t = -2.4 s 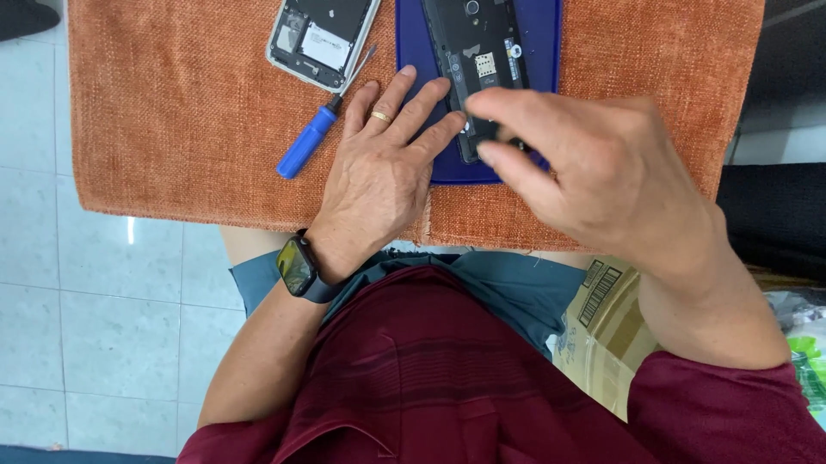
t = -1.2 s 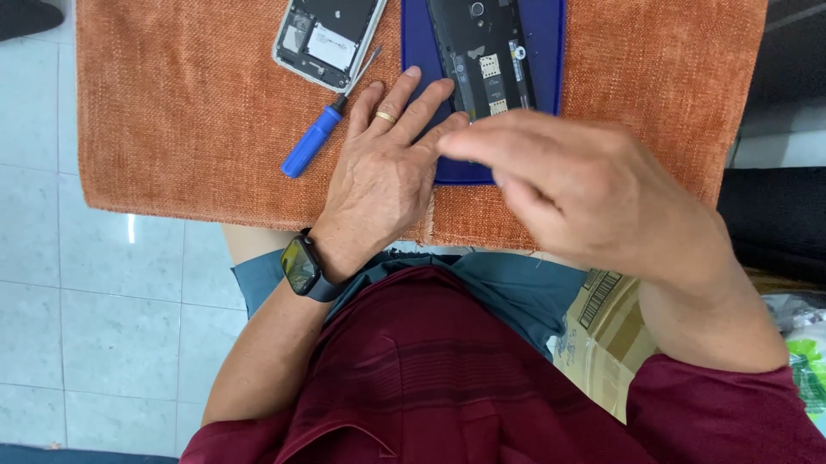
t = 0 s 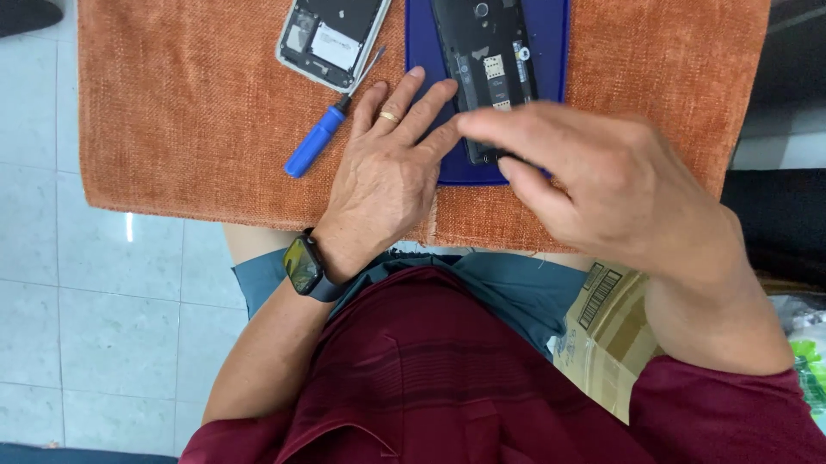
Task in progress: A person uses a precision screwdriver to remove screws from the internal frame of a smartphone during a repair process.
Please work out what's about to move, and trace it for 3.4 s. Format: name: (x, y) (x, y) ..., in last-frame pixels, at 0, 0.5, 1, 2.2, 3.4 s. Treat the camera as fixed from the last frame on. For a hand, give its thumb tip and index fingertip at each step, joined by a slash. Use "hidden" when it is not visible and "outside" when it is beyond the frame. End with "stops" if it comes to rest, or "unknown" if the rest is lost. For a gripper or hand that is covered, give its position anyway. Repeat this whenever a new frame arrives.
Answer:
black precision screwdriver: hidden (522, 146) (524, 145) (607, 49) outside
left hand: (436, 144)/(465, 117) (433, 146)/(467, 114) (437, 144)/(465, 119) (436, 143)/(465, 121) (436, 164)/(482, 143)
right hand: (501, 150)/(470, 121) (498, 142)/(475, 114) (487, 142)/(478, 114) (657, 24)/(660, 13) outside

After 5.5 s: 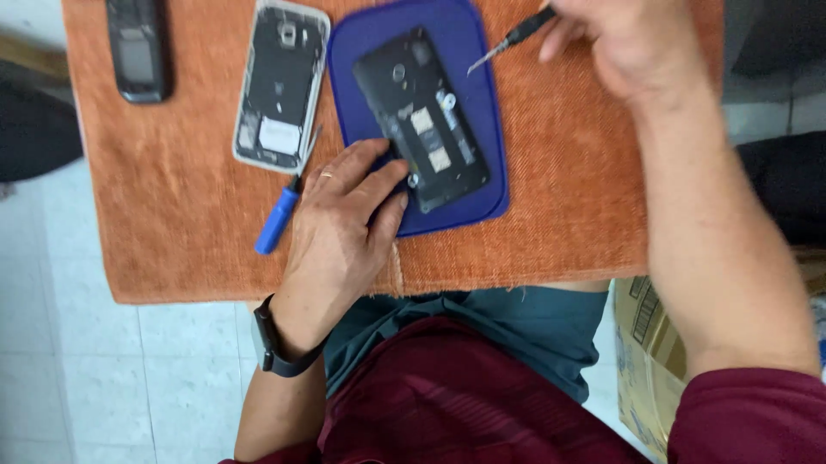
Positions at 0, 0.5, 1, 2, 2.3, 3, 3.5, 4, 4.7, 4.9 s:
black precision screwdriver: (521, 32) (536, 16) (535, 13) (516, 20) (514, 22) (513, 28) (514, 26) (520, 36) (532, 182) (534, 181)
left hand: (401, 194)/(405, 164) (471, 90)/(455, 58) (462, 70)/(464, 56) (447, 62)/(447, 29) (445, 63)/(447, 31) (445, 70)/(447, 38) (451, 74)/(442, 29) (410, 90)/(388, 36) (412, 214)/(417, 196) (410, 213)/(417, 195)
right hand: outside outside outside outside outside outside outside (550, 3)/outside (537, 172)/(558, 125) (539, 171)/(562, 126)

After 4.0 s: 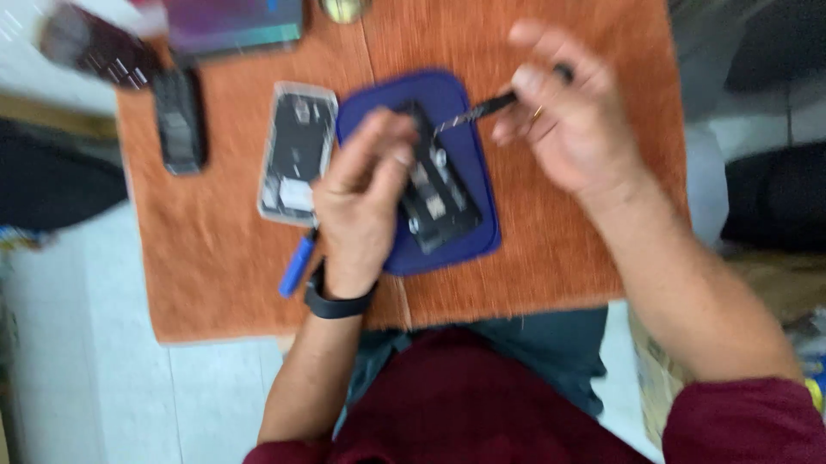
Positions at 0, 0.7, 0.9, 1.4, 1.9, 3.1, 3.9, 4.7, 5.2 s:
black precision screwdriver: (498, 102) (521, 221) (522, 220) (520, 223) (518, 224) (510, 232) (451, 228) hidden hidden
left hand: (407, 154)/(386, 113) (416, 253)/(419, 238) (414, 253)/(420, 237) (407, 252)/(422, 232) (408, 254)/(424, 234) (409, 253)/(421, 234) (407, 257)/(422, 232) (417, 262)/(427, 236) (412, 263)/(426, 234)
right hand: (520, 78)/(515, 36) (525, 212)/(539, 172) (526, 211)/(542, 173) (522, 214)/(537, 176) (519, 216)/(535, 179) (502, 224)/(511, 191) (425, 231)/(428, 213) (434, 240)/(405, 229) (433, 242)/(386, 231)

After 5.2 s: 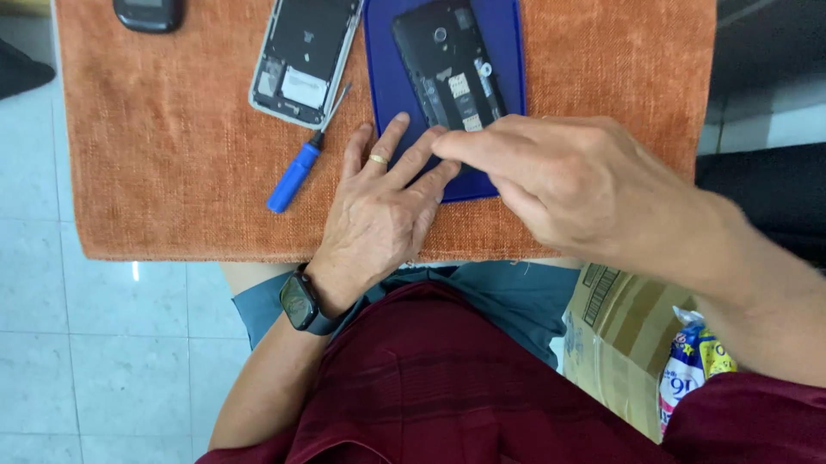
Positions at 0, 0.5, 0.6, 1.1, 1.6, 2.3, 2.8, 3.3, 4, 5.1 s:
right hand: (493, 155)/(445, 131) (463, 129)/(462, 106) (477, 131)/(445, 105) (464, 135)/(447, 107) (468, 138)/(471, 106) (492, 155)/(442, 135) (486, 142)/(467, 119) (487, 147)/(473, 110) (507, 152)/(482, 148) (491, 149)/(501, 152)

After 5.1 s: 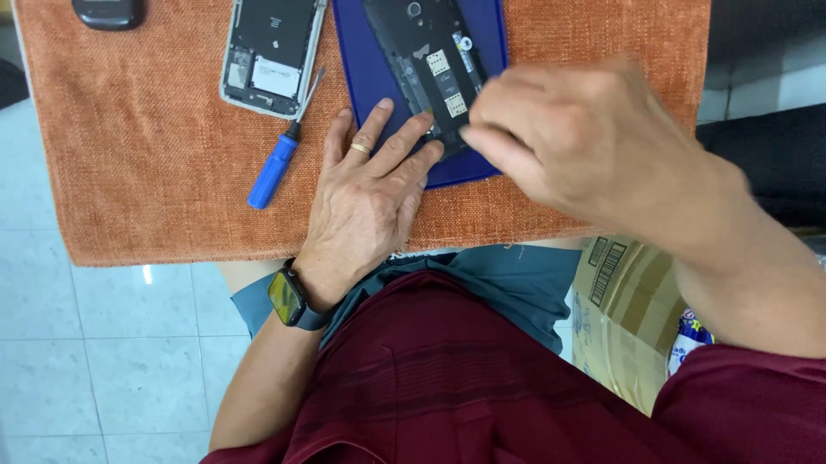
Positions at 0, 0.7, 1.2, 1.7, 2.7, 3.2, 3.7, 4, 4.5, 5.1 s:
right hand: (470, 130)/(480, 132) (465, 127)/(443, 122) (466, 137)/(424, 119) (480, 131)/(435, 119) (472, 130)/(448, 126) (480, 131)/(439, 116) (468, 133)/(521, 142) (465, 127)/(455, 100) (461, 137)/(439, 123) (467, 129)/(455, 99)

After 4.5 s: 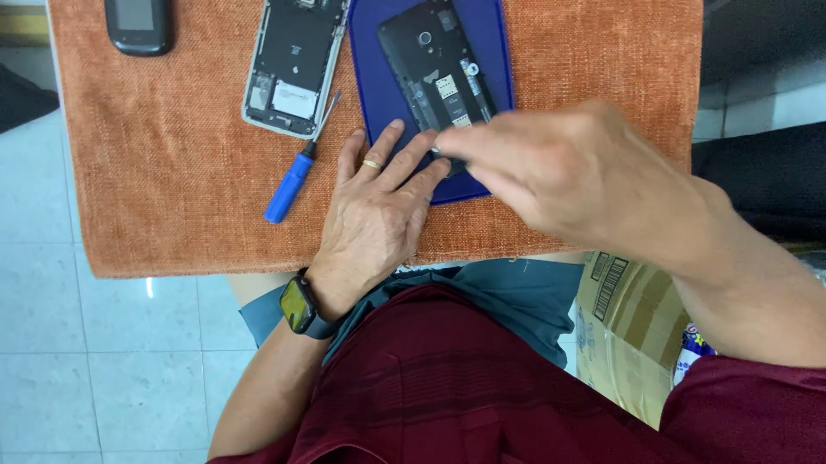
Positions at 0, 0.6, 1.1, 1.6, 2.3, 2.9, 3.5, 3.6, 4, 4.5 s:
black precision screwdriver: hidden hidden hidden hidden hidden hidden hidden hidden (674, 12) (630, 25)
right hand: (469, 157)/(449, 144) (475, 149)/(464, 122) (478, 142)/(456, 125) (470, 150)/(440, 131) (478, 145)/(450, 128) (485, 153)/(467, 137) (470, 145)/(457, 120) (471, 150)/(457, 113) outside/(677, 15) (643, 3)/outside

